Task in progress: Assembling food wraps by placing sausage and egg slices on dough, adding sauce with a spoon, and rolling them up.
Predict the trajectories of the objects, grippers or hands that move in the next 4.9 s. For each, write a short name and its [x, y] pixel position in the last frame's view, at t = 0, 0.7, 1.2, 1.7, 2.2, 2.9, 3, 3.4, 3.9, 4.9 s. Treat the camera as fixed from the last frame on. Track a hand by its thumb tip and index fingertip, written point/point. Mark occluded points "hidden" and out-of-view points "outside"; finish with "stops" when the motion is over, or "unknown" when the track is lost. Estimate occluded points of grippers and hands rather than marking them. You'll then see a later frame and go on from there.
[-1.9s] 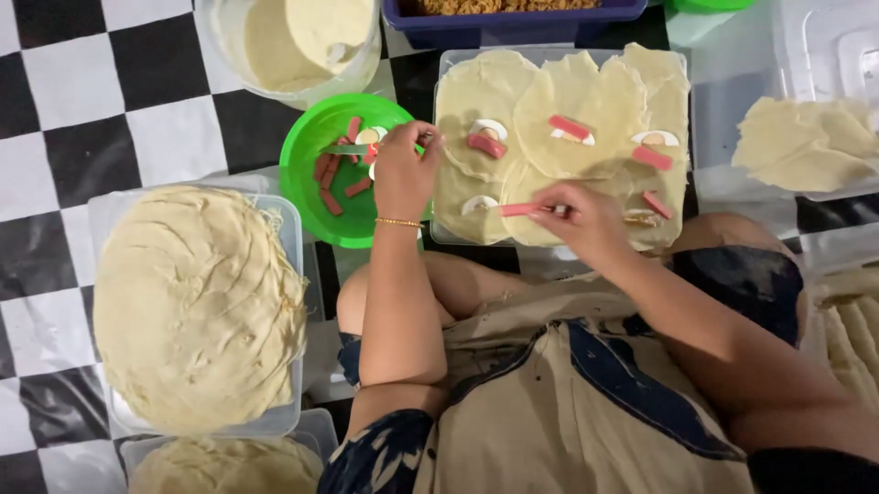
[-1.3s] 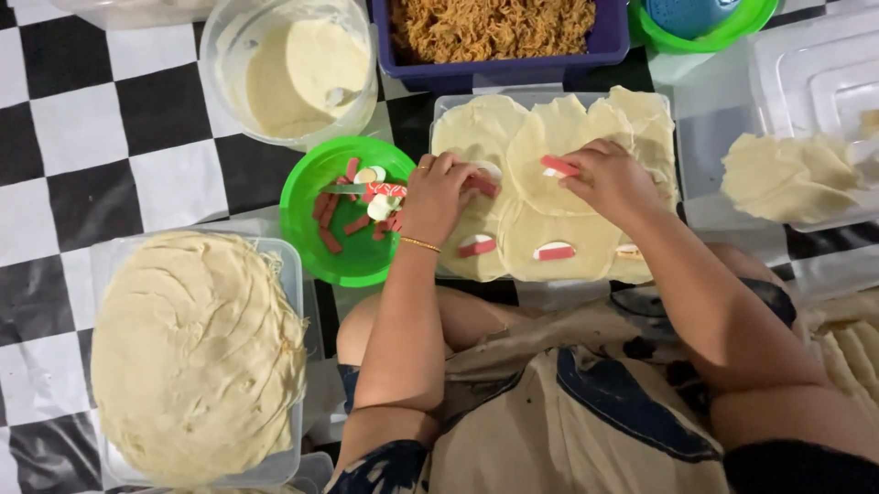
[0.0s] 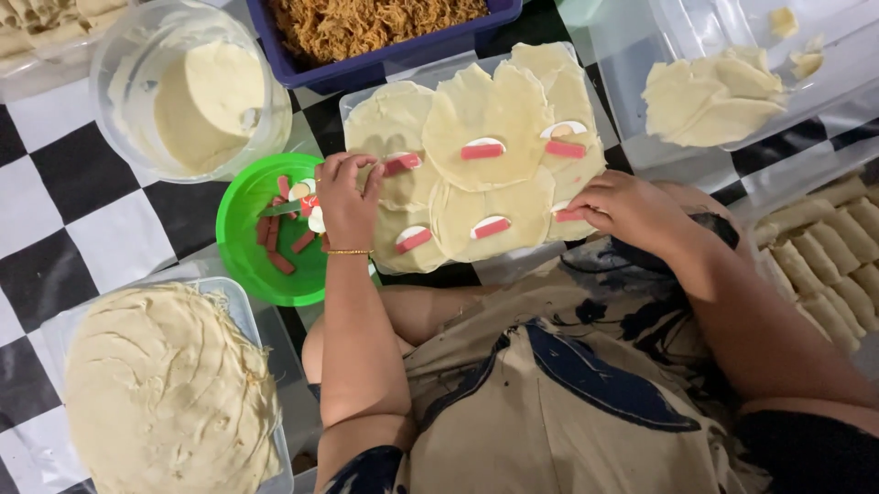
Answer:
metal spoon: [250, 119] [250, 119] [250, 119] [267, 109] [243, 119] [214, 127] [259, 121] [416, 141] [226, 96] [276, 114]
pink sausage slice: [564, 148] [563, 142] [553, 133] stops
left hand: [382, 165]/[375, 165] [377, 170]/[373, 172] [222, 179]/[198, 170] [174, 198]/[155, 205] [152, 200]/[144, 204] [177, 199]/[166, 201] [187, 201]/[177, 207] [176, 203]/[169, 199] [175, 205]/[168, 200] [190, 204]/[180, 208]
right hand: [582, 206]/[574, 208] [576, 147]/[578, 143] [520, 96]/[524, 90] [279, 95]/[296, 99] [255, 103]/[266, 104] [259, 119]/[257, 115] [312, 120]/[306, 115] [474, 150]/[460, 139] [265, 85]/[264, 82] [336, 113]/[325, 105]

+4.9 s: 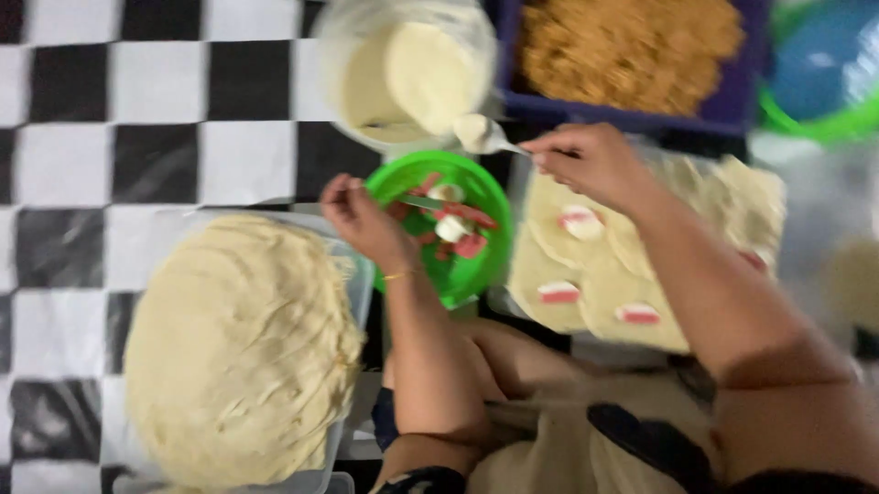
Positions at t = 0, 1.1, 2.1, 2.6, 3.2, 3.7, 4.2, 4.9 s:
metal spoon: [490, 139] [408, 120] [524, 228] [595, 238] [370, 119] [350, 93] [652, 301] [532, 156]
right hand: [543, 162]/[535, 149] [434, 108]/[439, 117] [579, 246]/[569, 238] [652, 269]/[644, 250] [405, 116]/[408, 114] [400, 111]/[386, 106] [696, 330]/[673, 302] [589, 185]/[580, 161]

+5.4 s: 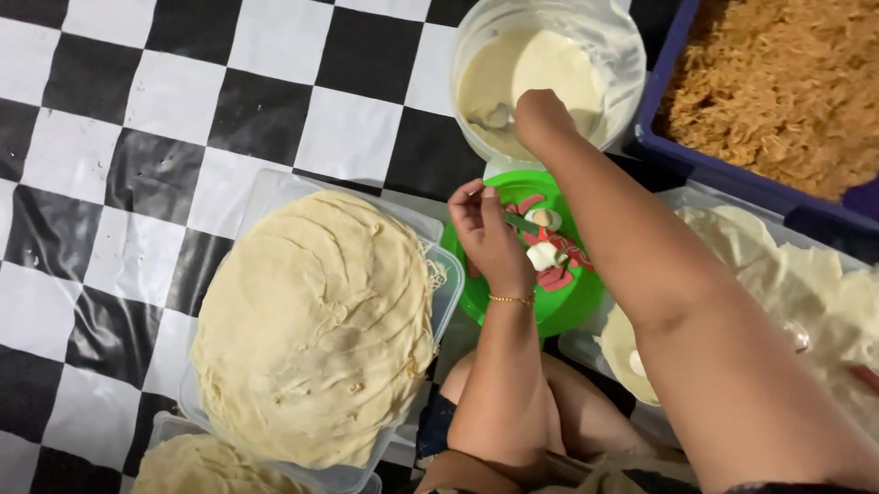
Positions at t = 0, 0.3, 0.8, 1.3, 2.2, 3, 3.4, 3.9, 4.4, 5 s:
metal spoon: [500, 117] [489, 109] [725, 197] outside [518, 87] [498, 87] [819, 252] outside outside [877, 355]
left hand: [488, 188]/[478, 185] [492, 191]/[482, 188] [493, 197]/[483, 197] [488, 198]/[484, 190] [480, 177]/[470, 174] [481, 174]/[471, 171] [474, 189]/[471, 180] [483, 185]/[480, 174] [486, 185]/[484, 175] [472, 179]/[461, 177]
right hand: [525, 118]/[528, 117] [516, 115]/[509, 126] [754, 243]/[748, 221] outside [551, 92]/[548, 91] [531, 115]/[522, 102] [844, 305]/[828, 276] outside outside outside/[866, 380]

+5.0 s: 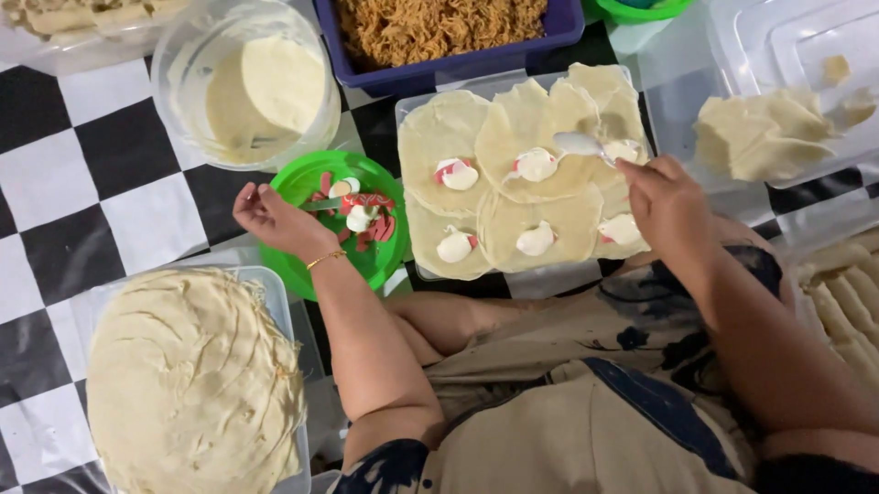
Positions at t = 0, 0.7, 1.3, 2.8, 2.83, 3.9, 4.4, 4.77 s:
metal spoon: [585, 145] [297, 97] [312, 108] stops
left hand: [264, 187]/[252, 190] [267, 175]/[258, 176] [481, 170]/[479, 160] [495, 173]/[487, 180] [496, 171]/[488, 177] [533, 190]/[527, 162] [544, 200]/[545, 157] [517, 183]/[517, 156]
right hand: [632, 180]/[613, 168] [331, 87]/[335, 104] [569, 183]/[572, 179] [580, 156]/[555, 140] [590, 154]/[571, 140] [556, 166]/[555, 148] [557, 119]/[568, 117] [535, 176]/[541, 152]

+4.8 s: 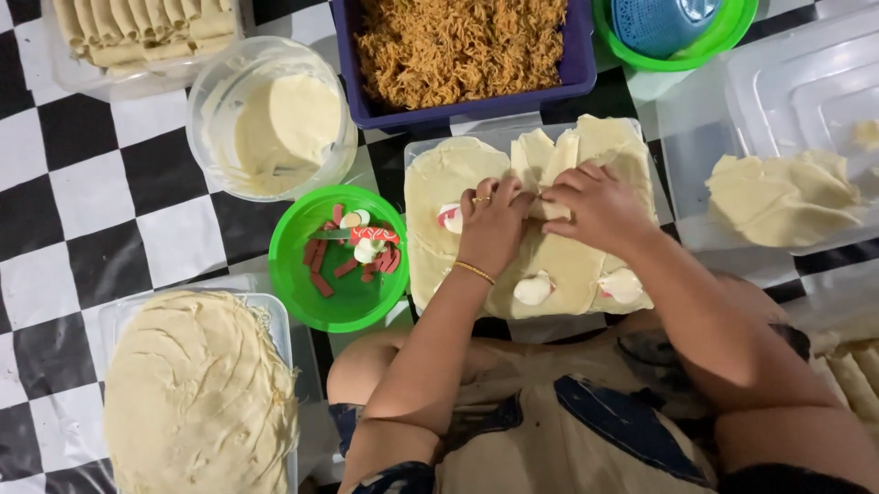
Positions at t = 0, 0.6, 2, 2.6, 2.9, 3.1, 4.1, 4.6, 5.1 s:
round dough wrapper: [544, 185] [537, 172] [543, 130] [583, 271] [605, 325] [609, 331] [591, 302] [793, 316] [867, 379]
left hand: [528, 226]/[530, 199] [527, 178]/[517, 169] [550, 158]/[542, 129] [597, 306]/[582, 264] [633, 352]/[618, 309] [616, 344]/[607, 308] [540, 304]/[578, 268] [673, 359]/[663, 316] [570, 325]/[573, 299]
right hand: [546, 220]/[553, 197] [557, 186]/[554, 183] [559, 141]/[555, 88] [618, 326]/[630, 289] [653, 330]/[650, 334] [683, 422]/[643, 347] [628, 337]/[622, 285] [825, 347]/[820, 315] outside

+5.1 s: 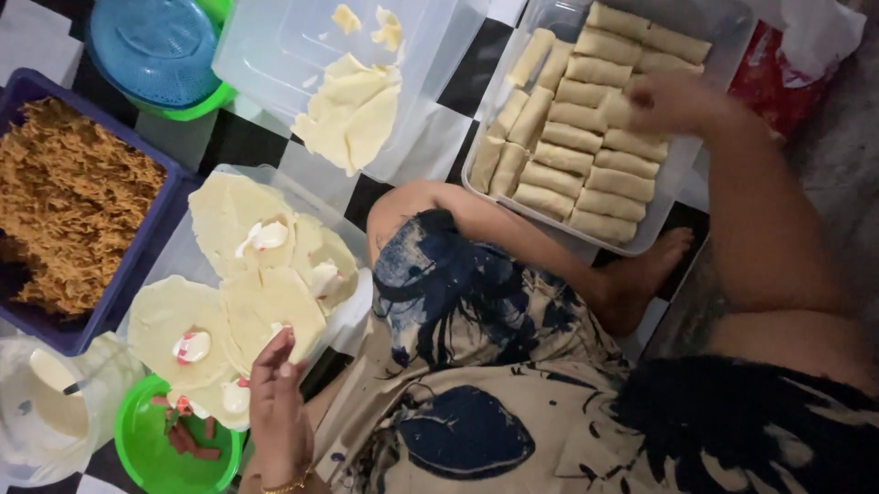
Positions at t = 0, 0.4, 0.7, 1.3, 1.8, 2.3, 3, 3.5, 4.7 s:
round dough wrapper: [271, 316] [271, 316] [271, 316] [255, 325] [244, 325] [246, 336] [241, 320] [255, 309] [248, 295]
left hand: [290, 368]/[285, 340] [261, 375]/[261, 354] [255, 370]/[244, 365] [288, 354]/[277, 358] [269, 345]/[259, 344] [227, 383]/[232, 383] [295, 343]/[260, 329] [278, 326]/[258, 318] [258, 308]/[248, 301]
right hand: [643, 124]/[652, 116] [638, 169]/[638, 153] [646, 113]/[634, 105] [305, 335]/[302, 329] [280, 346]/[274, 346] [307, 298]/[298, 290] [274, 328]/[269, 327] [290, 323]/[270, 307] [280, 291]/[253, 281]

